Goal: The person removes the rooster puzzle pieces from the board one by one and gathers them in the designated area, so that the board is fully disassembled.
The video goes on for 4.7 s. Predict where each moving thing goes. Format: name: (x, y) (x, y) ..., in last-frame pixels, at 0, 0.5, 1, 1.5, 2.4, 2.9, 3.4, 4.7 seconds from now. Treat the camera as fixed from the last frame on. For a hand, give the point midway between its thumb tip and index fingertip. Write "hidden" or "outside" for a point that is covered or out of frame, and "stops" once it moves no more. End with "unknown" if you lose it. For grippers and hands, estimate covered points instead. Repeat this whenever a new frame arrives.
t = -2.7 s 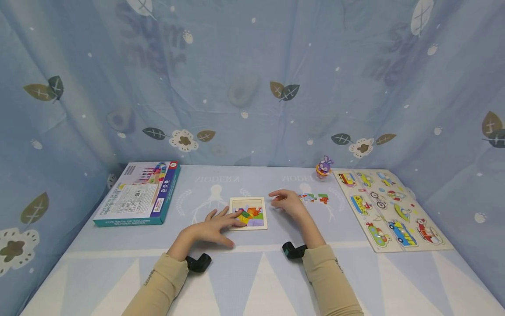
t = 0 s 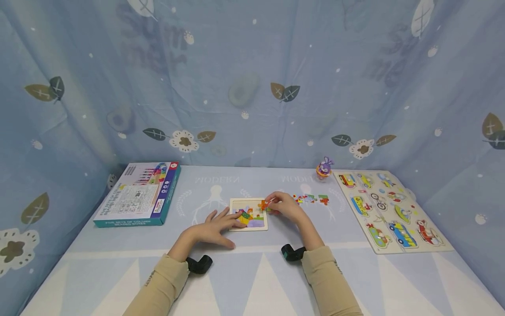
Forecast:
orange rooster-head puzzle piece: (263, 205) (273, 204) (282, 206) (291, 206) (306, 205) (316, 206) (323, 206) (326, 210)
right hand: (265, 204) (274, 203) (285, 203) (295, 203) (310, 203) (320, 203) (326, 205) (325, 199)

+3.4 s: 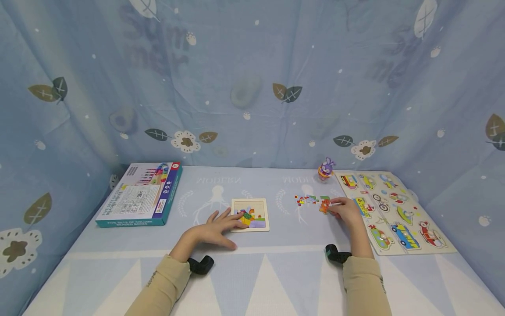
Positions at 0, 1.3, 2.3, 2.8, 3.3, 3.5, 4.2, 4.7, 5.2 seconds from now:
right hand: (328, 206) (327, 200) (310, 198) (306, 199) (299, 199) (296, 199) (279, 199) (264, 202) (250, 212)

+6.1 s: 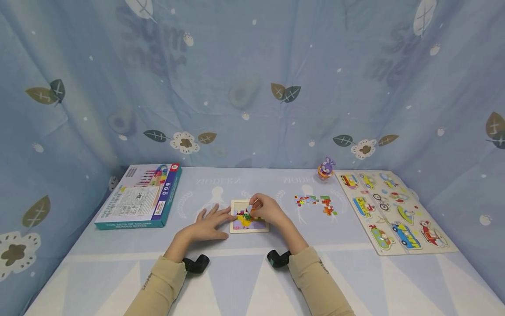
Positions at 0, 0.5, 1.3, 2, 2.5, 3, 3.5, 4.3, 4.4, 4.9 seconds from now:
green rooster-body puzzle piece: (249, 216) (256, 213) (270, 210) (283, 211) (294, 210) (303, 208) (310, 211) (319, 213) stops
right hand: (247, 211) (254, 205) (270, 202) (284, 201) (295, 200) (303, 201) (311, 204) (319, 210) (319, 210) (315, 201)

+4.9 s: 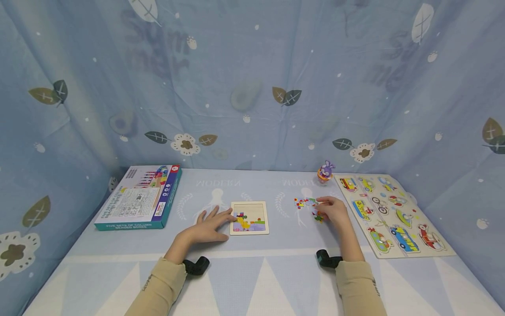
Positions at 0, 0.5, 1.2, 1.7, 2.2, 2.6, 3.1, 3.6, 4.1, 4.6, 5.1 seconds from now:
purple rooster-tail puzzle piece: (240, 215) (240, 215) (240, 215) (240, 215) (240, 215) (240, 215) (241, 215) (240, 216) (241, 215) (259, 204) (277, 205)
right hand: (315, 204) (296, 203) (277, 204) (261, 207) (249, 210) (241, 217) (239, 218) (240, 215) (241, 215) (259, 203) (278, 203)

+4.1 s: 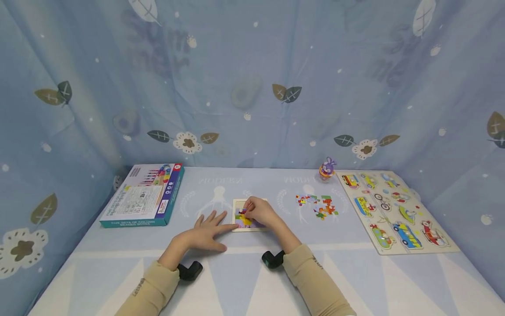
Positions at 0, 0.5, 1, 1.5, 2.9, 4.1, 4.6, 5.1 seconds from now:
purple rooster-tail puzzle piece: (242, 212) (260, 202) (278, 202) (293, 203) (305, 212) hidden (306, 212) (306, 212)
right hand: (242, 212) (261, 201) (279, 200) (294, 200) (307, 207) (280, 211) (270, 215) (259, 225)

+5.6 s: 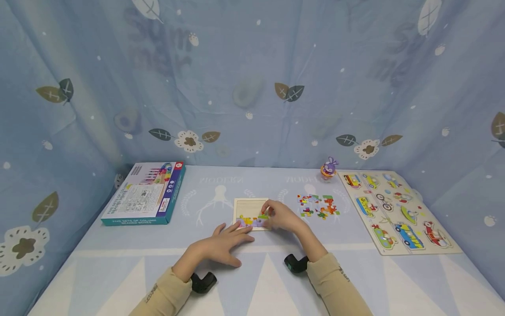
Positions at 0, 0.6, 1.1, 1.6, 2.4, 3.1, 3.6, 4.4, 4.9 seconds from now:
lavender and green corner puzzle piece: (263, 220) (274, 215) (294, 214) (310, 217) (329, 219) (337, 224) (336, 223) (337, 224) hidden
right hand: (261, 220) (273, 212) (293, 212) (309, 213) (327, 216) (336, 221) (335, 219) (328, 212) (313, 203)

